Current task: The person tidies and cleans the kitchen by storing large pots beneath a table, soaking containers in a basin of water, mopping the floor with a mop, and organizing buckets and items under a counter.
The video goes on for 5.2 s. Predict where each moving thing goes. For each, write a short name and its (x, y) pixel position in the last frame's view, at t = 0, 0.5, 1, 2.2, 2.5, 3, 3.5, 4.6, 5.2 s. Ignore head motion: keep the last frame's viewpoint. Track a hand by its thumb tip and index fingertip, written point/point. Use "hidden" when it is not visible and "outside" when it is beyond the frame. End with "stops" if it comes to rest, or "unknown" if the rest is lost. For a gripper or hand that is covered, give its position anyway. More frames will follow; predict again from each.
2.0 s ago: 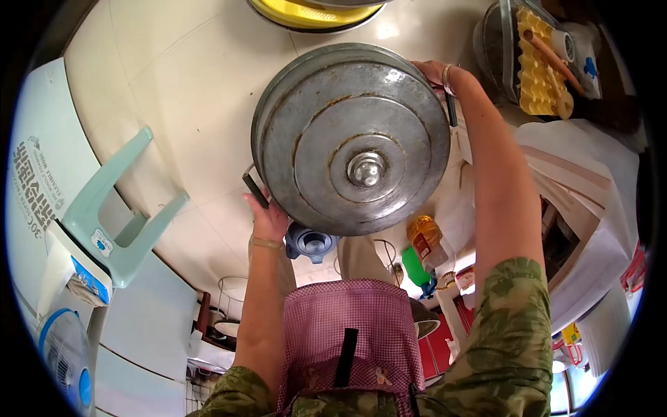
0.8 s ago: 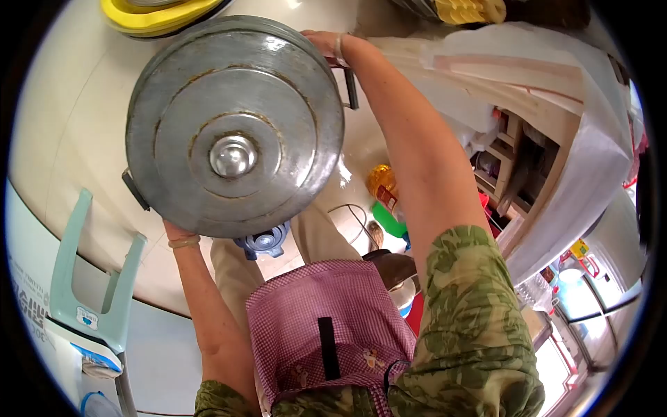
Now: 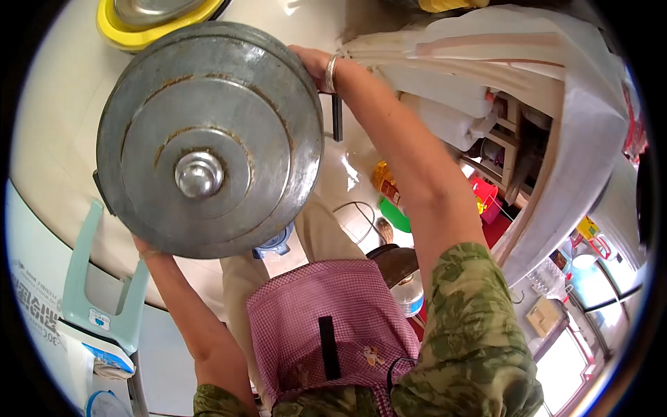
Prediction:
large lidded metal steamer pot: (211, 142) (202, 254) outside outside (412, 410) (420, 387) (440, 362) (445, 285) (445, 265)
left hand: (130, 209)/(141, 192) (96, 325)/(101, 295) unknown
right hand: (279, 54)/(270, 71) (351, 102)/(321, 123) (485, 396)/(440, 385) (441, 412)/(435, 410) (422, 408)/(418, 405) (417, 389)/(414, 385) (435, 367)/(432, 364) (445, 292)/(435, 287) (449, 274)/(434, 270)

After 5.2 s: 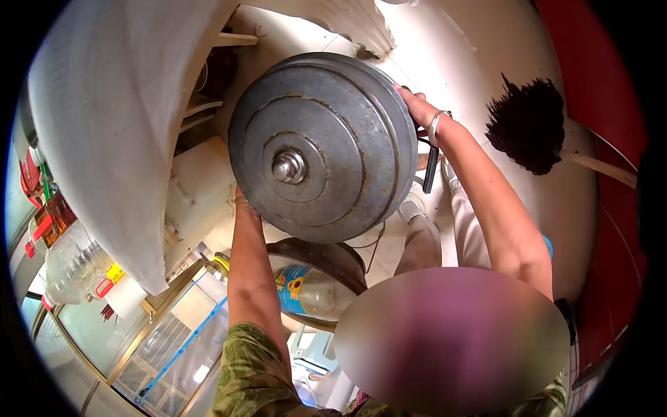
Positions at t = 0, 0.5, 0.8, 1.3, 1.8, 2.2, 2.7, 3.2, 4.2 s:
large lidded metal steamer pot: (322, 148) (329, 145) (333, 144) (334, 145) (333, 146) (333, 144) (321, 132) (326, 135) (330, 139)
left hand: (243, 157)/(267, 154) (254, 158)/(276, 154) (257, 157)/(280, 152) (260, 158)/(283, 152) (259, 177)/(290, 173) (289, 189)/(298, 188) (293, 181)/(288, 190) (301, 187)/(291, 199) (305, 190)/(293, 204)
right hand: (390, 85)/(416, 101) (387, 82)/(401, 101) (389, 89)/(411, 103) (387, 91)/(405, 100) (425, 177)/(432, 165) (403, 167)/(408, 157) (388, 143)/(400, 139) (385, 163)/(398, 151) (410, 153)/(396, 158)

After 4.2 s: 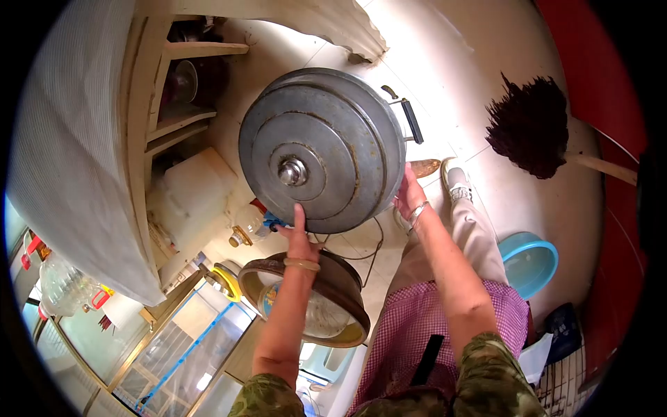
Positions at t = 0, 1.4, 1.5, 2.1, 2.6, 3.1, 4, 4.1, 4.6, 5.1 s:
large lidded metal steamer pot: (322, 150) (255, 97) (256, 99) (256, 99) (256, 100) (257, 94) (242, 77) (240, 77) (245, 88) (248, 90)
left hand: (294, 205)/(285, 218) (232, 138)/(264, 132) (236, 143)/(270, 135) (245, 150)/(273, 149) (251, 161)/(298, 147) (248, 160)/(283, 137) (215, 141)/(248, 132) (212, 140)/(244, 138) (273, 99)/(221, 71) (275, 116)/(225, 94)
right hand: (407, 162)/(392, 167) (400, 200)/(391, 205) (406, 228)/(396, 229) (402, 250)/(396, 248) (400, 249)/(393, 247) (392, 251)/(388, 248) (390, 252)/(383, 249) (389, 253)/(382, 250) (391, 248)/(385, 246) (395, 244)/(389, 242)

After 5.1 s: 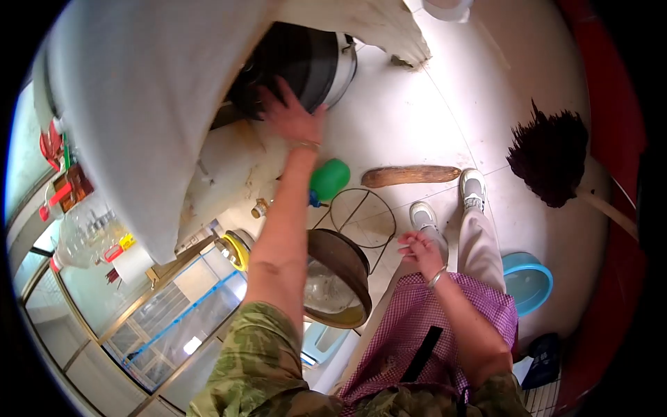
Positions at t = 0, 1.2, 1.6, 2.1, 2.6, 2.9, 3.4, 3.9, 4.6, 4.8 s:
left hand: (323, 106)/(281, 79) (345, 397)/(347, 397) (362, 397)/(367, 399) (335, 373)/(341, 374) (344, 387)/(349, 390) (329, 382)/(333, 384) (286, 364)/(290, 362) (268, 355)/(271, 354) (228, 343)/(230, 342) (233, 308)/(234, 308)
right hand: (410, 239)/(405, 237) (454, 253)/(459, 238) (454, 304)/(461, 295) (403, 369)/(412, 359) (351, 358)/(359, 349) (323, 359)/(336, 354) (284, 355)/(292, 348) (259, 343)/(265, 337) (244, 335)/(249, 334) (238, 278)/(240, 273)

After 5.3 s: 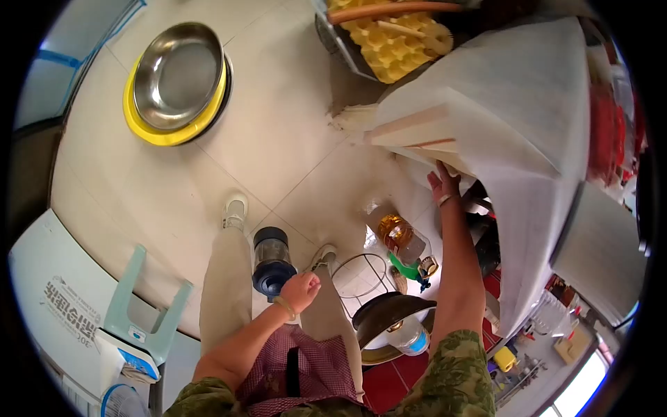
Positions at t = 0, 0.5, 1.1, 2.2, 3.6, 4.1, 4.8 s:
yellowed plastic jerry can with red cap: (417, 146) (417, 146) (417, 146) (417, 146) (434, 167) (428, 140) (439, 181)
left hand: (320, 287)/(316, 283) (326, 274)/(323, 267) (333, 264)/(328, 260) (337, 284)/(333, 279) (437, 211)/(471, 188) (454, 172)/(457, 137) (451, 214)/(476, 208)
right hand: (436, 165)/(448, 164) (443, 156)/(447, 151) (444, 158)/(445, 157) (422, 194)/(427, 188) (317, 310)/(314, 304) (308, 304)/(306, 298) (300, 294)/(296, 289)

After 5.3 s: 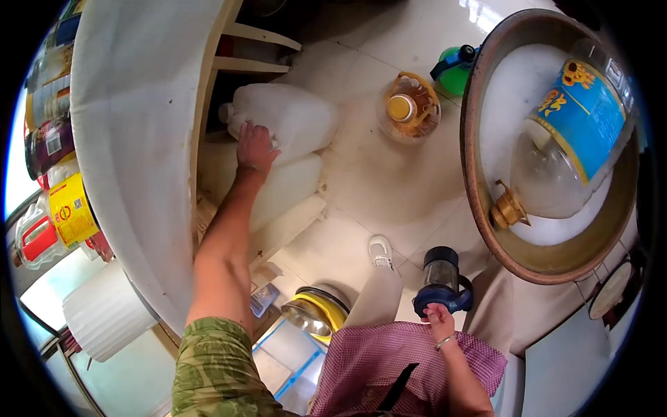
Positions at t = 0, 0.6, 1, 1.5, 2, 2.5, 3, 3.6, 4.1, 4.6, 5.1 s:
blender jug with dark blue lid: (442, 284) (442, 284) (442, 284) (442, 284) (442, 284) (441, 287) (432, 284) (453, 344) (576, 366) hidden hidden
left hand: (278, 152)/(264, 127) (332, 208)/(318, 194) (378, 289)/(371, 269) (370, 360)/(368, 346) (347, 364)/(345, 352) (363, 353)/(356, 338) (358, 350)/(350, 337) (327, 355)/(317, 339) (325, 407)/(316, 391) outside/(344, 406) (561, 335)/(548, 319)
right hand: (430, 313)/(430, 309) (438, 305)/(439, 300) (503, 329)/(505, 316) (516, 314)/(518, 305) (463, 327)/(469, 315) (457, 312)/(462, 297) (452, 305)/(453, 298) (450, 402)/(471, 381) outside/(547, 413) unknown

